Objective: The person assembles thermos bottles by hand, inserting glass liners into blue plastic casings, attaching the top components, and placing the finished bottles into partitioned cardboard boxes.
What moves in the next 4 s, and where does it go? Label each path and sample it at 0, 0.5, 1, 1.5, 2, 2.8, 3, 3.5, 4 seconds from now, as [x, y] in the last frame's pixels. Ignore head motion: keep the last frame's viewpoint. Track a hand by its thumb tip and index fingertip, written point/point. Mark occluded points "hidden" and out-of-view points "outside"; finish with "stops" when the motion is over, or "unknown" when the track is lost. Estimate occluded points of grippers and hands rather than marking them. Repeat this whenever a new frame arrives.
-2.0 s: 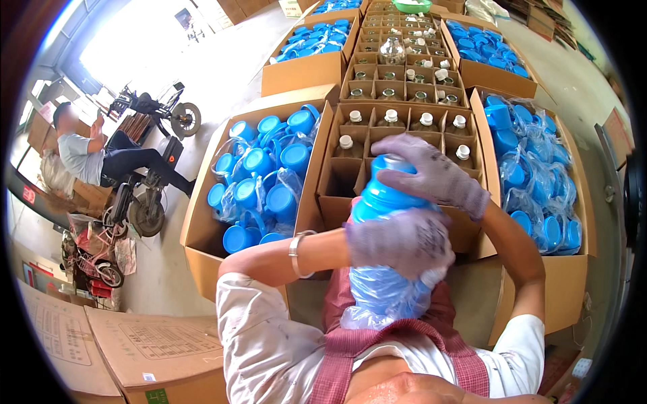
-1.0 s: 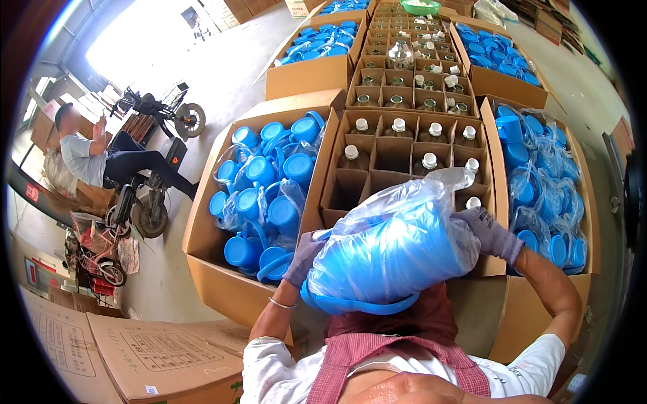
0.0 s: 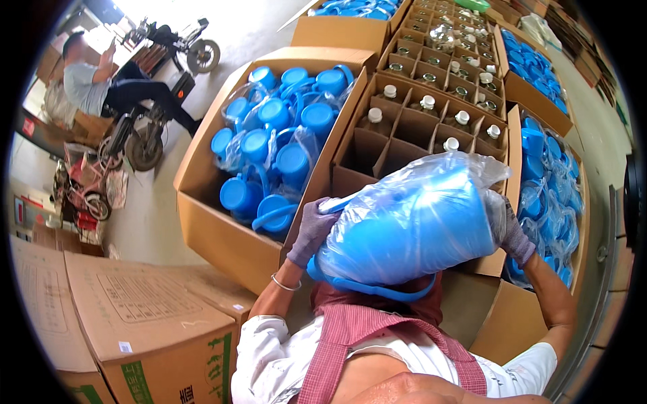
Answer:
blue thermos in plastic bag: [399, 230] [235, 151] [206, 165] [208, 187] stops
blue thermos casing in plastic bag: [231, 154] [231, 154] [231, 154] [231, 154] [208, 134] [387, 240] [387, 258] [393, 246] [385, 237]
blue cup lid: [223, 142] [223, 142] [223, 142] [223, 142] [179, 111] [391, 152] [402, 153] [405, 140] [205, 175]
blue thermos shoulder with spout: hidden hidden hidden hidden hidden [389, 180] [392, 196] [403, 182] [396, 170]
left hand: [345, 211]/[343, 205] [281, 181]/[283, 170] [205, 184]/[212, 170] [211, 158]/[214, 152] [200, 107]/[191, 108] [390, 125]/[408, 117] [386, 139]/[396, 135] [391, 127]/[389, 112] [212, 181]/[197, 179]
right hand: [477, 219]/[474, 203] [306, 215]/[314, 149] [204, 154]/[187, 124] [303, 160]/[301, 141] [295, 161]/[295, 144] [435, 220]/[428, 170] [403, 259]/[433, 205] [428, 145]/[431, 121] [417, 157]/[413, 143]

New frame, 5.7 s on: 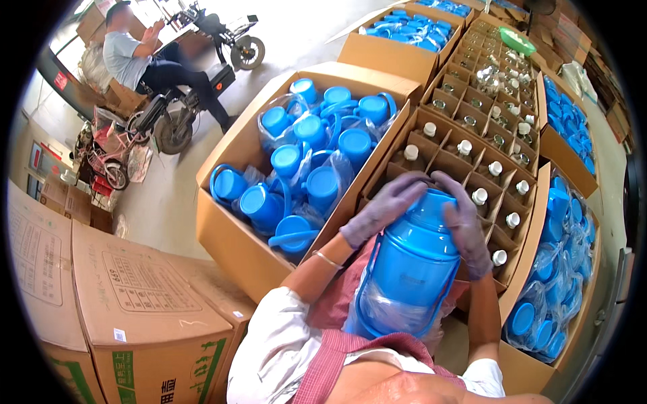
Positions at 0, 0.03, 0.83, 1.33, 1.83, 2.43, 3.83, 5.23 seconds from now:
blue thermos casing in plastic bag: [404, 283] [406, 280] [389, 274] [389, 274] [389, 274] [389, 274] [389, 274] [399, 289]
blue thermos shoulder with spout: [427, 220] [428, 218] [414, 182] [355, 150] [376, 127] [451, 122] [433, 97] [433, 226]
silvered glass liner with white stopper: [409, 158] [409, 158] [409, 158] [419, 147] [452, 135] [435, 162] [426, 178] [443, 203]
left hand: [417, 183]/[424, 178] [420, 188]/[426, 181] [412, 176]/[397, 165] [321, 143]/[339, 135] [348, 119]/[360, 111] [454, 128]/[433, 74] [411, 60]/[417, 66] [404, 211]/[423, 211]
right hand: [459, 198]/[455, 177] [452, 199]/[450, 177] [425, 146]/[432, 132] [414, 141]/[426, 119] [441, 121]/[466, 87] [474, 138]/[464, 129] [467, 118]/[452, 106] [453, 230]/[456, 197]

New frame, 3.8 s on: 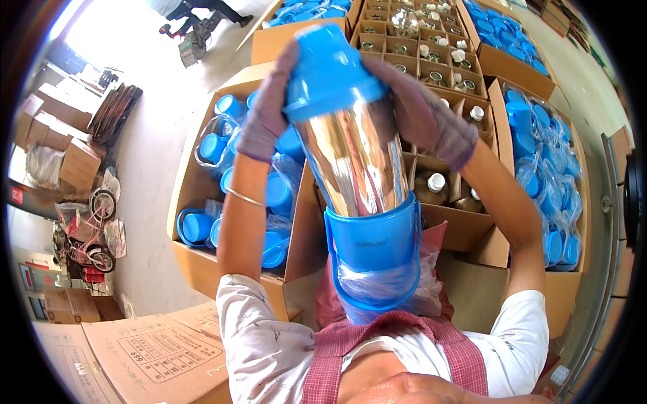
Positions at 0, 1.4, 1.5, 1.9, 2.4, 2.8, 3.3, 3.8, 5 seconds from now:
blue thermos casing in plastic bag: [374, 258] [386, 263] [394, 265] [396, 268] [388, 263] [379, 263] [379, 254] [373, 296] [416, 276]
blue thermos shoulder with spout: [329, 73] [386, 196] [402, 198] [400, 206] [385, 201] [375, 190] [381, 199] [371, 181] [463, 234]
silvered glass liner with white stopper: [354, 157] [388, 172] [403, 172] [401, 179] hidden hidden hidden hidden hidden
left hand: [288, 49]/[304, 48] [355, 191]/[375, 181] [357, 185]/[381, 176] [372, 201]/[375, 187] [358, 188]/[367, 174] [357, 210]/[358, 187] [350, 191]/[365, 189] [337, 199]/[349, 184] [415, 279]/[417, 289]
right hand: [371, 78]/[354, 72] [399, 200]/[394, 161] [414, 200]/[409, 162] [417, 194]/[390, 167] [383, 191]/[401, 157] [353, 320]/[305, 283] outside [266, 354]/[233, 319] [480, 218]/[460, 179]

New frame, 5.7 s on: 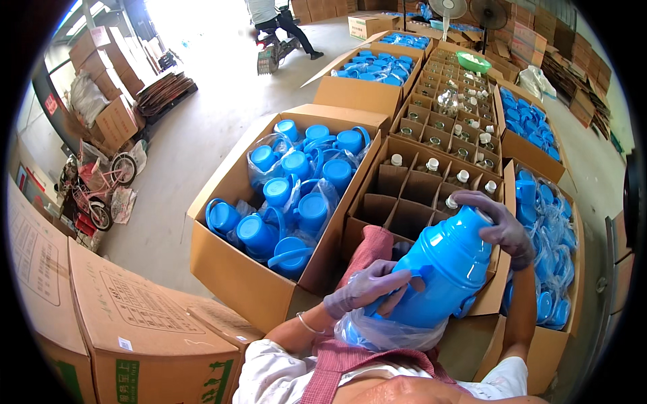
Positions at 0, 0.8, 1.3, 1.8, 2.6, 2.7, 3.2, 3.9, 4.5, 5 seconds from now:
blue thermos casing in plastic bag: [420, 297] [410, 293] [410, 298] [405, 303] [402, 308] [402, 307] [395, 311] [420, 268] [405, 268] [401, 261]
blue thermos shoulder with spout: [460, 240] [443, 242] [440, 238] [434, 243] [432, 248] [431, 247] [408, 244] [340, 264] [330, 270] [332, 280]
silvered glass liner with white stopper: hidden hidden [456, 212] [451, 215] [452, 218] [450, 217] [419, 218] hidden hidden hidden
left hand: [414, 293]/[417, 298] [414, 298]/[412, 304] [378, 316]/[395, 284] [382, 293]/[399, 280] [355, 276]/[382, 255] [359, 291]/[388, 285] [412, 314]/[435, 312] [357, 246]/[357, 241] [353, 239]/[352, 239] [353, 233]/[356, 237]
right hand: [468, 229]/[454, 203] [446, 217]/[440, 199] [448, 229]/[442, 203] [452, 241]/[430, 203] [455, 242]/[430, 210] [452, 242]/[426, 210] [408, 236]/[397, 206] [474, 259]/[477, 243] [467, 262]/[462, 251] [459, 261]/[459, 244]

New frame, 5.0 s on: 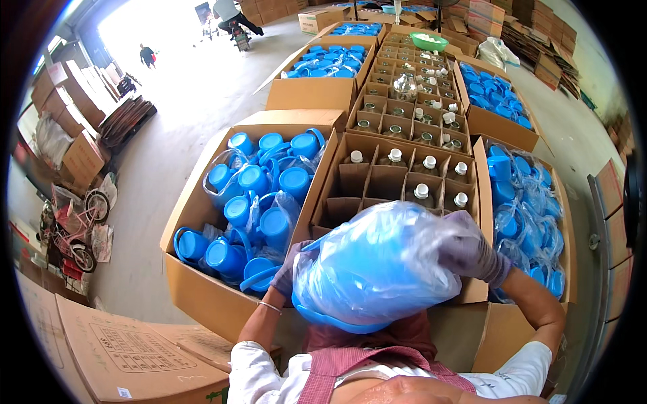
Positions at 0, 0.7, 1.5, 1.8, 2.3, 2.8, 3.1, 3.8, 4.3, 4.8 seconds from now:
blue thermos casing in plastic bag: [374, 268] [381, 261] [202, 235] [220, 218] [228, 218] stops
blue thermos shoulder with spout: [307, 295] [312, 307] [190, 210] [213, 199] [219, 210] stops
silvered glass liner with white stopper: hidden hidden [179, 208] [205, 192] [212, 202] [212, 202] [212, 202] [212, 202] [212, 202] hidden
blue thermos casing in plastic bag: [243, 223] [243, 223] [243, 223] [243, 223] [243, 223] [219, 179] [264, 159] [366, 288] [374, 283] [363, 283]
blue cup lid: [237, 209] [237, 209] [237, 209] [237, 209] [237, 209] [189, 135] [247, 156] [367, 202] [329, 168] [210, 207]
blue thermos shoulder with spout: hidden hidden hidden hidden hidden hidden hidden [369, 236] [376, 223] [365, 226]
left hand: [320, 246]/[324, 248] [311, 267]/[310, 265] [201, 239]/[205, 232] [189, 227]/[200, 218] [264, 207]/[245, 202] [197, 150]/[193, 138] [171, 116]/[183, 74] [345, 204]/[344, 196] [323, 178]/[307, 156] [221, 212]/[210, 209]
right hand: [435, 264]/[432, 246] [439, 236]/[432, 217] [364, 257]/[361, 238] [365, 270]/[361, 253] [361, 272]/[357, 259] [365, 249]/[362, 237] [372, 200]/[381, 137] [405, 313]/[398, 282] [380, 181]/[376, 161] [404, 244]/[387, 240]

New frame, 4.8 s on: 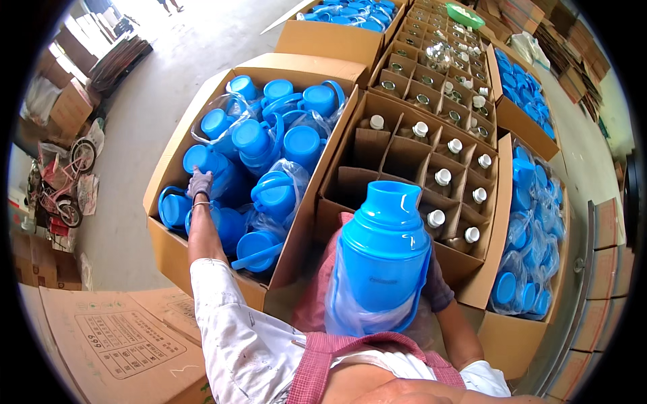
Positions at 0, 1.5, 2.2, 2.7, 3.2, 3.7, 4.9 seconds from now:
blue thermos casing in plastic bag: [378, 285] [392, 278] [393, 221] stops
blue thermos shoulder with spout: [388, 217] [396, 214] [390, 176] [387, 179] [384, 183] [380, 183] [302, 174]
silvered glass liner with white stopper: [375, 124] [375, 124] [370, 125] [366, 123] [375, 126] [373, 127] [406, 95]
left hand: [213, 168]/[201, 164] [374, 192]/[374, 168] [389, 171]/[388, 159] [377, 163]/[375, 138] [383, 169]/[372, 146] [377, 170]/[367, 142] [275, 177]/[271, 155]
right hand: [426, 244]/[407, 234] [415, 198]/[413, 165] [363, 129]/[366, 121] [365, 119]/[367, 113] [373, 128]/[380, 116] [370, 132]/[374, 116] [423, 81]/[440, 72]

